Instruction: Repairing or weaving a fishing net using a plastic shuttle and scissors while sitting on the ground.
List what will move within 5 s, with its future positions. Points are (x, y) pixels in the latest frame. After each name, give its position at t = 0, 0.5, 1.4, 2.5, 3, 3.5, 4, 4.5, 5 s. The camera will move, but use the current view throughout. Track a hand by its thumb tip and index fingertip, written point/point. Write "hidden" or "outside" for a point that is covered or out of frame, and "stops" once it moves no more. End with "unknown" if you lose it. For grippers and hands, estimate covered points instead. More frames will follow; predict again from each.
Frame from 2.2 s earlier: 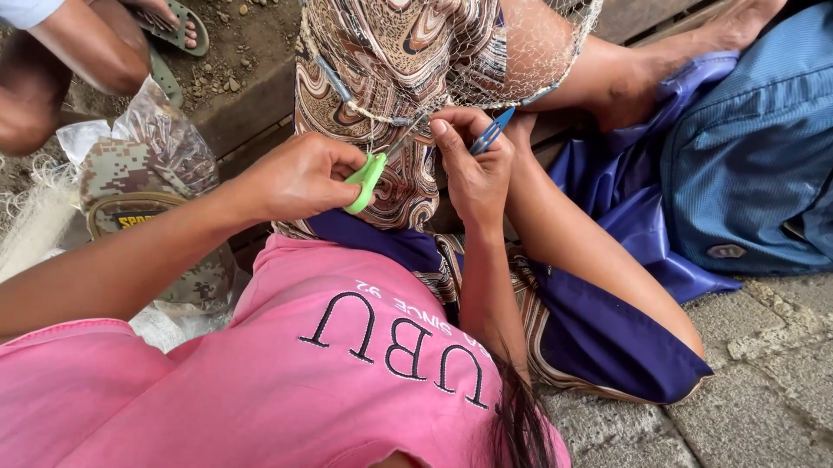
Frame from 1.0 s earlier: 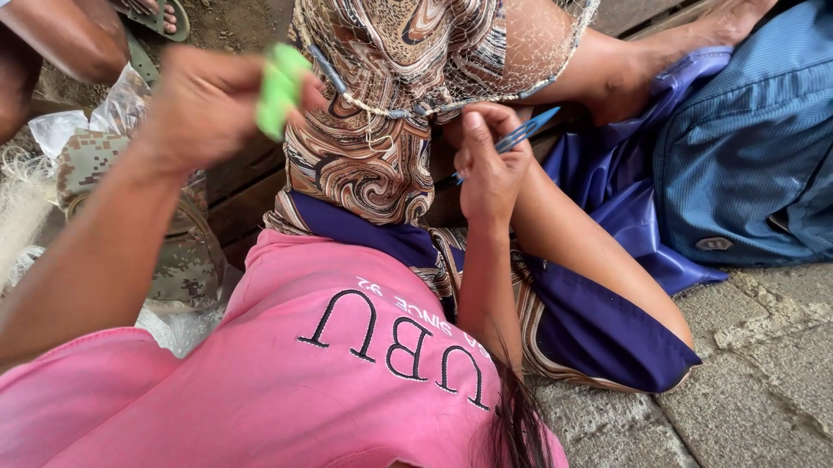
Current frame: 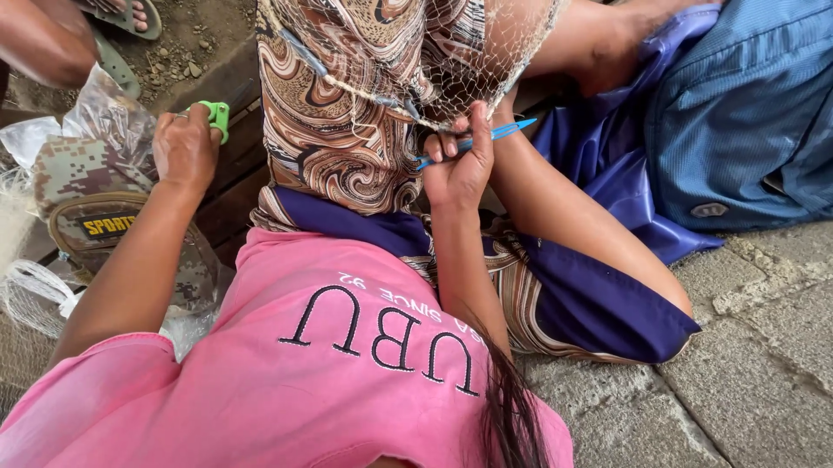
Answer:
green-handled scissors: (219, 114) (207, 109) (213, 107) (344, 243) (380, 310) (401, 312) (402, 282) (403, 234) (440, 240)
blue plastic netting shuttle: (474, 140) (469, 135) (454, 152) (459, 176) (462, 188) (465, 184) (475, 185) (468, 185) (488, 190)
white fishing net with sinkers: (436, 62) (425, 58) (438, 72) (441, 98) (450, 107) (453, 104) (459, 106) (461, 108) (474, 115)
left hand: (211, 131)/(202, 127) (192, 136)/(199, 131) (209, 119)/(202, 121) (324, 172)/(319, 165) (319, 158)/(326, 156) (340, 155)/(335, 157) (345, 154)/(335, 159) (356, 176)/(351, 166) (372, 162)/(368, 169)
right hand: (477, 110)/(477, 111) (467, 104)/(468, 99) (435, 130)/(447, 116) (435, 155)/(446, 146) (434, 164)/(443, 152) (431, 167)/(440, 150) (467, 155)/(459, 152) (463, 162)/(458, 159) (467, 174)/(463, 168)

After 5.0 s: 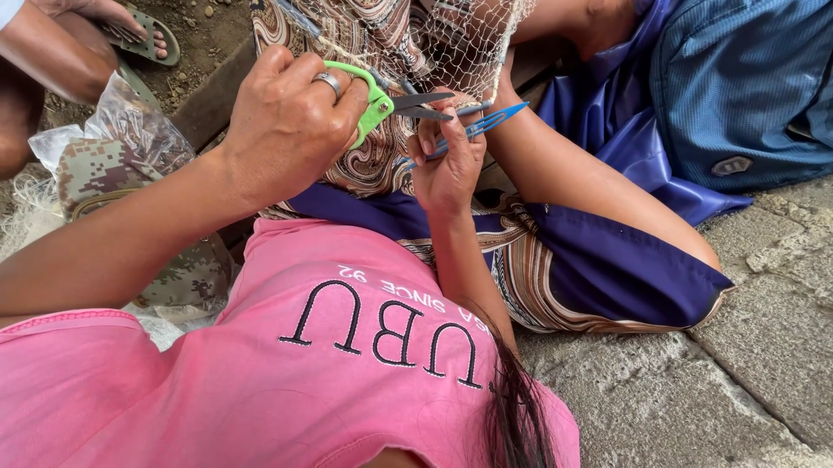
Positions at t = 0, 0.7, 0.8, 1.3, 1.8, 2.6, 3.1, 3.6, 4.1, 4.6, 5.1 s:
green-handled scissors: (380, 105) (378, 104) (307, 53) (210, 121) (207, 115) stops
blue plastic netting shuttle: (469, 131) (469, 130) (463, 125) (438, 114) (438, 114) (454, 109) (454, 103) (450, 105) (451, 114) (449, 109) (434, 126)
white fishing net with sinkers: (445, 49) (438, 41) (434, 38) (416, 26) (421, 26) (451, 27) (441, 20) (435, 23) (438, 26) (439, 23) (418, 34)
left hand: (343, 101)/(338, 105) (334, 116)/(332, 110) (281, 80)/(295, 75) (210, 142)/(190, 130) (198, 94)/(202, 79) (398, 68)/(405, 52) (401, 48)/(398, 43) (396, 45)/(399, 43) (385, 56)/(377, 64) (417, 53)/(392, 48) (367, 103)/(377, 91)
right hand: (446, 115)/(441, 109) (443, 106)/(445, 99) (444, 98)/(443, 95) (408, 92)/(430, 93) (413, 90)/(431, 92) (411, 96)/(442, 81) (405, 91)/(428, 75) (415, 87)/(433, 90) (418, 87)/(434, 95) (422, 93)/(418, 91) (396, 112)/(403, 85)

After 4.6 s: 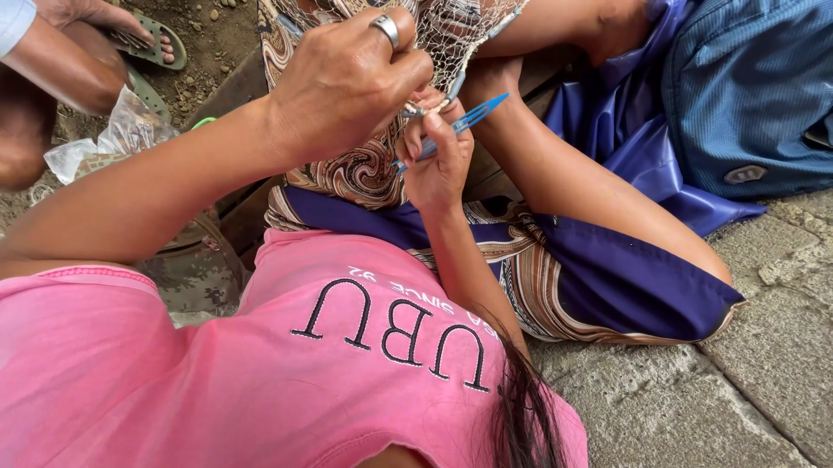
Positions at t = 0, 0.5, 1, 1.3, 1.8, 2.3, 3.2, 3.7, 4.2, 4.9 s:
blue plastic netting shuttle: (456, 129) (440, 141) (457, 143) (457, 147) (449, 140) (470, 139) (298, 116) (276, 121) (230, 46) outside
white fishing net with sinkers: (445, 45) (423, 54) (424, 53) (425, 52) (426, 59) (437, 50) (427, 59) (411, 63) (371, 62) (330, 29)
left hand: (423, 77)/(397, 74) (373, 128)/(383, 115) (415, 129)/(417, 104) (408, 120)/(410, 111) (394, 118)/(397, 111) (480, 173)/(478, 152) (311, 99)/(339, 88) (298, 95)/(308, 77) outside outside
right hand: (428, 113)/(424, 111) (402, 129)/(409, 100) (434, 117)/(419, 112) (431, 119)/(430, 112) (453, 115)/(438, 111) (458, 130)/(457, 114) (451, 125)/(459, 113) (434, 106)/(433, 111) (442, 94)/(411, 70) (487, 106)/(494, 49)

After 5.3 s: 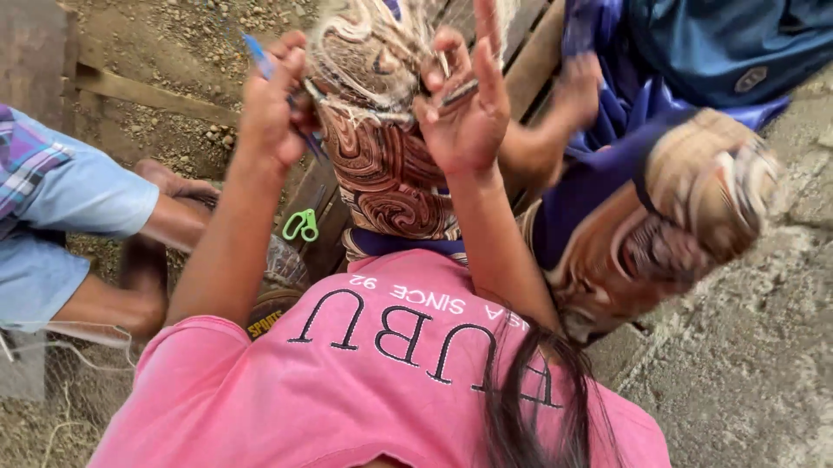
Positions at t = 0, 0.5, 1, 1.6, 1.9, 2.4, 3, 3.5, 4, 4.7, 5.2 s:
blue plastic netting shuttle: (284, 94) (312, 61) (318, 55) (317, 69) (318, 48) (347, 66) (364, 67) (358, 35) (376, 32) (362, 40) (350, 54)
white fishing net with sinkers: (391, 62) outside outside (420, 5) (402, 21) outside (428, 1) outside outside outside (413, 6)
left hand: (305, 52)/(307, 45) (322, 33)/outside (347, 26)/(327, 5) (348, 46)/(339, 42) (346, 44)/(341, 47) (378, 46)/(376, 49) (384, 38)/(366, 25) (365, 3)/(377, 23) outside (385, 6)/outside (374, 21)/(377, 5)
right hand: (483, 49)/outside outside (522, 37)/(509, 21) (438, 44)/(436, 38) (435, 58)/(433, 45) (458, 37)/(451, 33) (474, 32)/(467, 25) outside (488, 8)/outside (445, 38)/(419, 36) (444, 36)/(434, 25)

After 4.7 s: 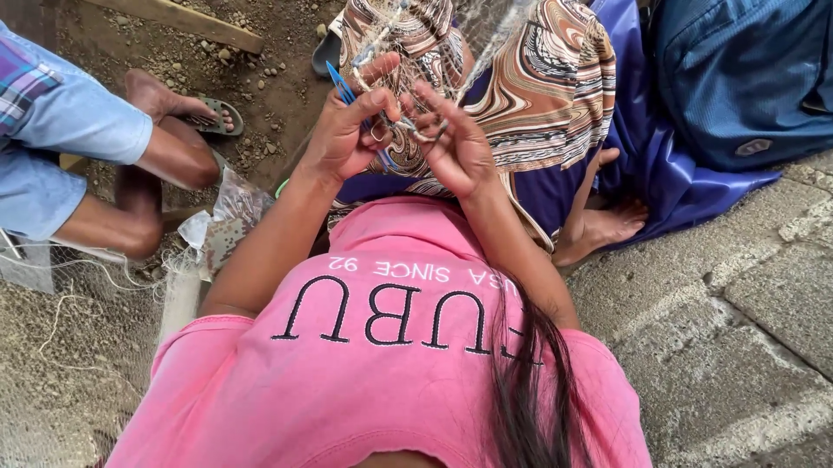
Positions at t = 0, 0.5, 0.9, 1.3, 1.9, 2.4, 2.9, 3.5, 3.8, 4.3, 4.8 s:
blue plastic netting shuttle: (361, 114) (349, 115) (351, 119) (357, 118) (367, 129) (377, 121) (384, 107) (381, 107) (379, 107) (379, 107) (398, 83)
white fishing net with sinkers: (429, 62) (418, 73) (420, 78) (423, 79) (433, 85) (435, 83) (445, 77) (446, 76) (445, 76) (444, 76) (482, 82)
left hand: (386, 93)/(396, 60) (375, 93)/(383, 64) (382, 99)/(393, 74) (387, 101)/(395, 70) (403, 121)/(414, 109) (415, 99)/(411, 99) (427, 92)/(421, 91) (424, 88)/(416, 87) (423, 88)/(414, 87) (425, 90)/(415, 90) (405, 87)/(410, 66)
right hand: (444, 107)/(423, 84) (443, 108)/(437, 85) (439, 121)/(432, 99) (448, 119)/(444, 99) (466, 113)/(464, 88) (458, 113)/(447, 97) (446, 118)/(442, 111) (463, 107)/(447, 100) (462, 108)/(447, 101) (433, 128)/(438, 104) (453, 135)/(467, 115)

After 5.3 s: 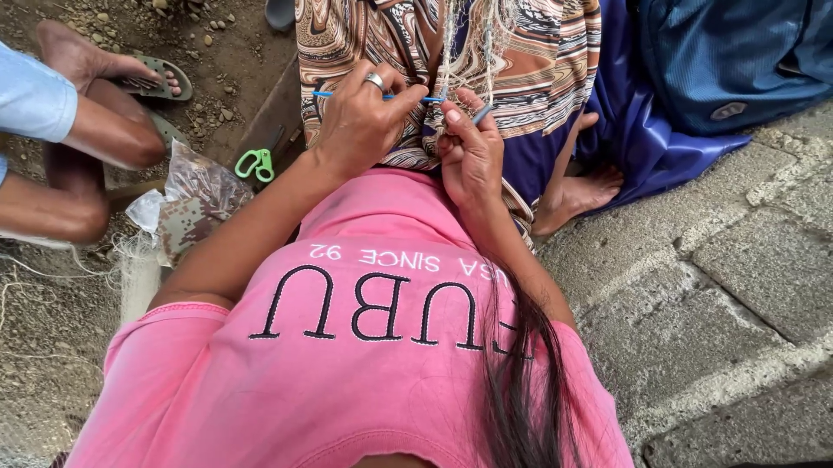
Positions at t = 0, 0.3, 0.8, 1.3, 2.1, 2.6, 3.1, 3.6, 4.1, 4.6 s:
blue plastic netting shuttle: (384, 96) (388, 96) (412, 102) (508, 184) (550, 218) (563, 228) (585, 248) (590, 259) (596, 269) (417, 107)
left hand: (399, 93)/(418, 87) (398, 92)/(430, 90) (428, 103)/(455, 95) (535, 216)/(536, 220) (584, 257)/(584, 251) (596, 264)/(593, 256) (616, 284)/(609, 279) (619, 291)/(610, 290) (623, 297)/(617, 301) (441, 109)/(472, 99)
right hand: (448, 112)/(461, 92) (442, 114)/(457, 93) (444, 112)/(461, 86) (471, 105)/(471, 82) (455, 97)/(477, 72) (462, 88)/(481, 71) (468, 92)/(484, 77) (468, 93)/(483, 75) (468, 94)/(483, 76) (466, 122)/(478, 101)

